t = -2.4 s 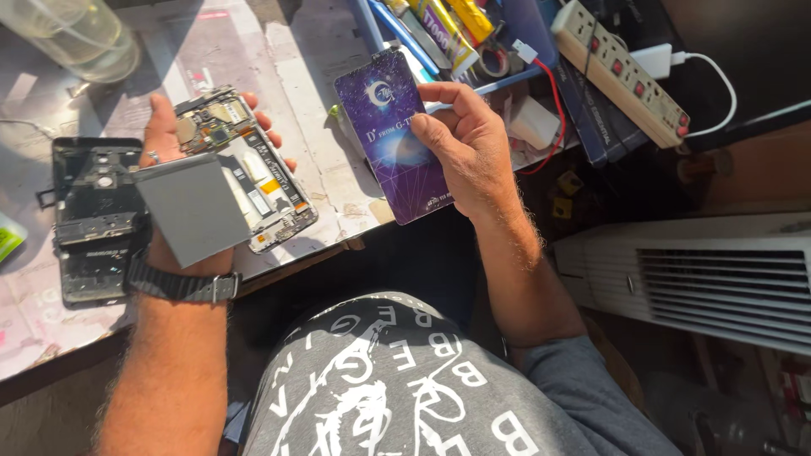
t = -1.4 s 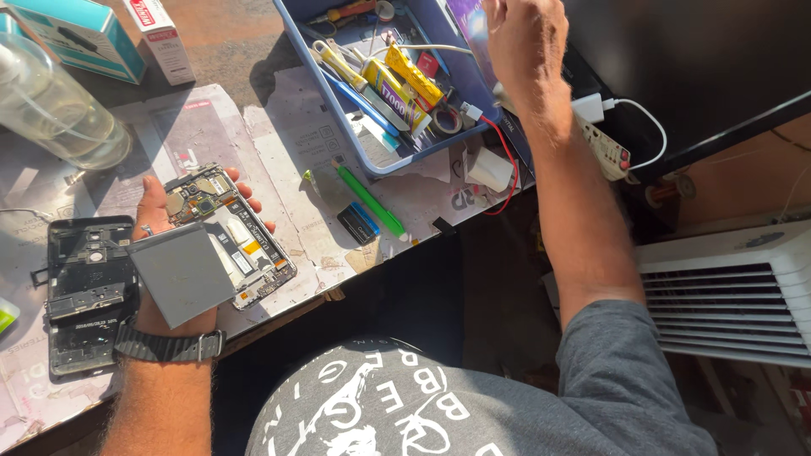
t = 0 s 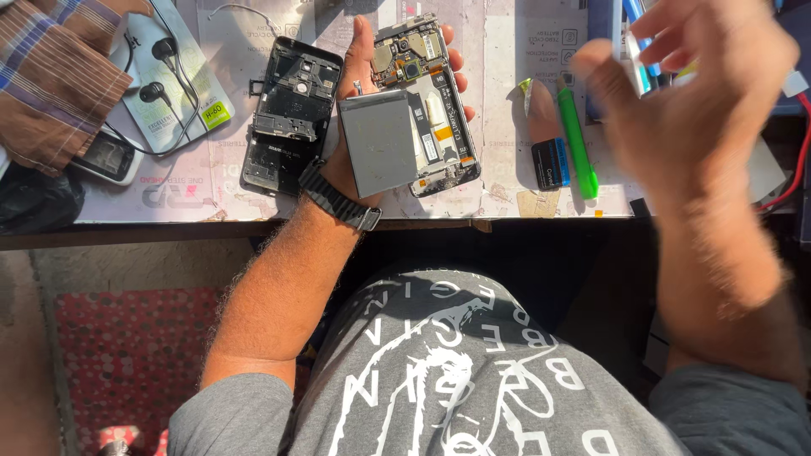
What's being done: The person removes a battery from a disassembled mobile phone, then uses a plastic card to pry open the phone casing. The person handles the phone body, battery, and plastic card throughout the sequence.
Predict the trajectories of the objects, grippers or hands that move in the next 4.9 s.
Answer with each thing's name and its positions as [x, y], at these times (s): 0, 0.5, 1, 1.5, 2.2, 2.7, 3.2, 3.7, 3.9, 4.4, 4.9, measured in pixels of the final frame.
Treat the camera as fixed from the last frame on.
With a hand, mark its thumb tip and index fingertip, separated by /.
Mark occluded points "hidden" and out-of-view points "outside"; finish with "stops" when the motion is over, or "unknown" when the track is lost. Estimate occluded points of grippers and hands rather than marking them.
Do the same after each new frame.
dark grey phone battery: [379, 142] [382, 138] [386, 136] [430, 176] [379, 250] [373, 238] [409, 182] [451, 153] [453, 151] [454, 112] [464, 91]
phone body with exposed circuit board: [428, 105] [408, 87] [413, 85] [422, 81] [432, 102] [430, 101] [425, 92] [425, 77] [426, 77] [416, 68] [417, 94]
left hand: [350, 32]/[444, 37] [318, 31]/[413, 21] [322, 29]/[414, 19] [338, 27]/[428, 17] [345, 31]/[439, 64] [343, 32]/[429, 49] [351, 32]/[429, 34] [349, 22]/[435, 15] [349, 24]/[435, 18] [353, 18]/[430, 16] [370, 24]/[430, 15]
right hand: [532, 116]/[625, 49] [358, 202]/[420, 127] [394, 185]/[440, 114] [432, 219]/[497, 130] [409, 283]/[422, 164] [400, 271]/[424, 157] [461, 205]/[421, 143] [480, 161]/[438, 148] [478, 160]/[441, 148] [498, 132]/[437, 123] [481, 147]/[461, 96]

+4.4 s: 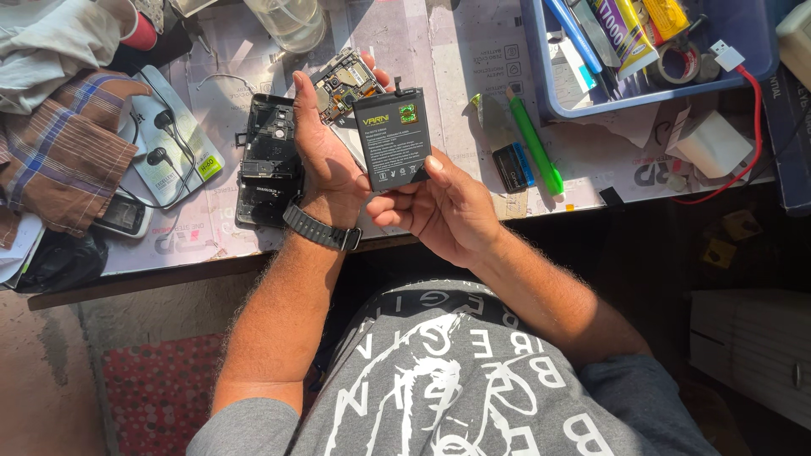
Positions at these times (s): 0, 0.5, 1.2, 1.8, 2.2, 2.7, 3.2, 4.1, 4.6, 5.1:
dark grey phone battery: [393, 139] [390, 121] [331, 154] [334, 156] [343, 178] [350, 171] [351, 171] [423, 130] [387, 177] [289, 168]
phone body with exposed circuit board: [355, 108] [363, 128] [370, 113] [373, 115] [372, 122] [375, 119] [375, 120] [354, 129] [212, 154] [103, 181]
left hand: [291, 77]/[361, 64] [309, 78]/[364, 62] [305, 76]/[370, 63] [305, 76]/[369, 61] [302, 75]/[366, 62] [304, 77]/[368, 60] [303, 78]/[367, 63] [280, 89]/[349, 68] [77, 161]/[166, 103] outside/[13, 162]
right hand: [432, 151]/[383, 151] [414, 166]/[393, 125] [356, 193]/[382, 94] [360, 198]/[408, 89] [366, 226]/[424, 95] [368, 223]/[430, 96] [368, 219]/[432, 95] [450, 146]/[429, 125] [419, 184]/[415, 152] [324, 163]/[326, 111]

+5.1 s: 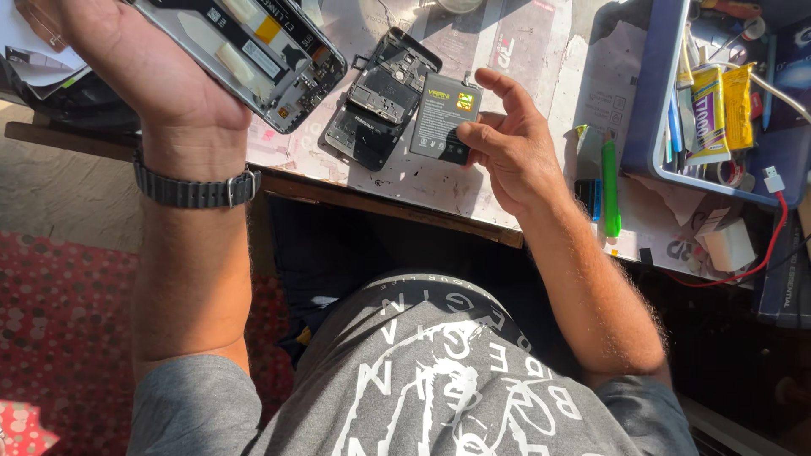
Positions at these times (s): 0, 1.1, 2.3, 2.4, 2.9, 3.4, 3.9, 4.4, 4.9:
dark grey phone battery: [446, 119] [389, 56] [402, 45] stops
phone body with exposed circuit board: [241, 38] [223, 45] [500, 109] [507, 106] [505, 101] [500, 106] [509, 106] [512, 108] [504, 112]
left hand: outside outside [468, 40]/[517, 71] [477, 40]/[521, 67] [478, 62]/[529, 79] [473, 58]/[521, 83] [480, 63]/[527, 85] [486, 67]/[534, 96] [470, 63]/[527, 98]
right hand: [463, 130]/[476, 84] [412, 115]/[414, 58] [519, 176]/[505, 154] [522, 174]/[509, 153] [511, 180]/[505, 158] [520, 163]/[533, 156] [510, 176]/[527, 165] [497, 158]/[518, 114] [493, 166]/[501, 149]

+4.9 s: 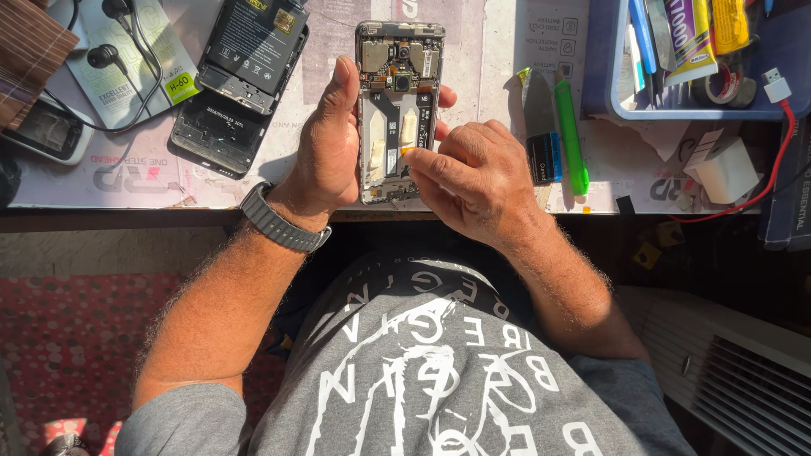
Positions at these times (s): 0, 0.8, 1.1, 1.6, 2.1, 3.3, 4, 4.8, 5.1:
phone body with exposed circuit board: [398, 111] [397, 109] [394, 106] [395, 102] [395, 97] [389, 91] [391, 95] [389, 102] [390, 108]
left hand: [332, 66]/[428, 83] [332, 71]/[418, 72] [336, 73]/[419, 75] [348, 67]/[423, 79] [356, 61]/[423, 70] [347, 60]/[417, 58] [347, 55]/[422, 64] [326, 56]/[417, 57] [328, 63]/[410, 62]
right hand: [412, 169]/[410, 154] [378, 180]/[392, 151] [372, 164]/[383, 150] [380, 152]/[388, 144] [381, 146]/[391, 141] [403, 159]/[379, 137] [437, 136]/[409, 112] [462, 139]/[465, 125] [445, 184]/[452, 176]

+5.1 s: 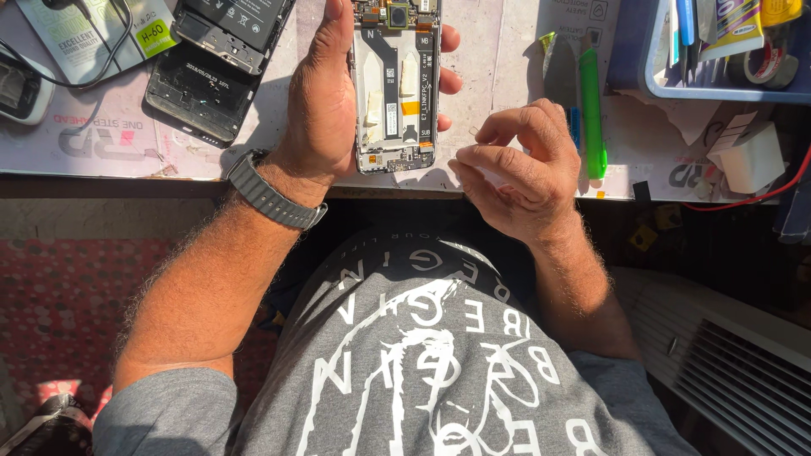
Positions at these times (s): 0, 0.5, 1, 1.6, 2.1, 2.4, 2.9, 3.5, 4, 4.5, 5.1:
phone body with exposed circuit board: [397, 73] [398, 78] [400, 79] [412, 82] [412, 78] [413, 78] [414, 81] [407, 85] stops
left hand: [327, 14]/[422, 19] [327, 23]/[427, 24] [328, 28]/[428, 28] [339, 22]/[440, 40] [342, 23]/[452, 46] [342, 19]/[452, 31] [346, 22]/[442, 36] [350, 27]/[438, 38] [347, 33]/[433, 30] [344, 34]/[437, 35] [351, 44]/[408, 14]
right hand: [453, 162]/[462, 153] [430, 161]/[450, 146] [437, 145]/[448, 132] [446, 124]/[444, 77] [433, 151]/[436, 123] [442, 145]/[447, 126] [436, 103]/[448, 64] [405, 72]/[403, 34] [402, 63]/[416, 56] [401, 70]/[423, 56] [407, 126]/[419, 65]

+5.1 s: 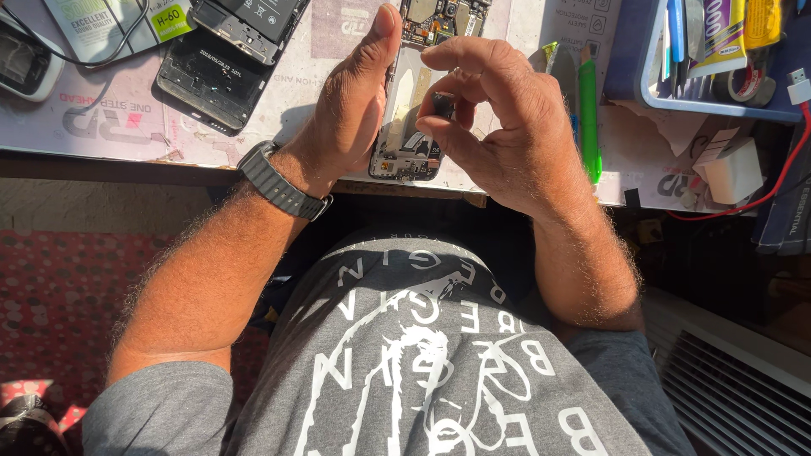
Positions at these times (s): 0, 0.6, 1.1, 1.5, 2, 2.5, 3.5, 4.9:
phone body with exposed circuit board: [421, 82] [418, 73] [431, 89] [458, 141] [506, 239] [516, 239] [364, 111] [364, 103]
left hand: [373, 41]/[425, 18] [375, 27]/[450, 34] [407, 94]/outside [444, 159]/[430, 21] [493, 228]/[506, 160] [496, 221]/[515, 170] [321, 70]/[329, 13] [318, 50]/[316, 11]
right hand: [422, 122]/[440, 63] [381, 193]/[453, 87] [403, 188]/[457, 65] [464, 249]/[472, 118] [500, 322]/[502, 220] [509, 309]/[510, 224] [382, 202]/[373, 94] [387, 197]/[380, 102]

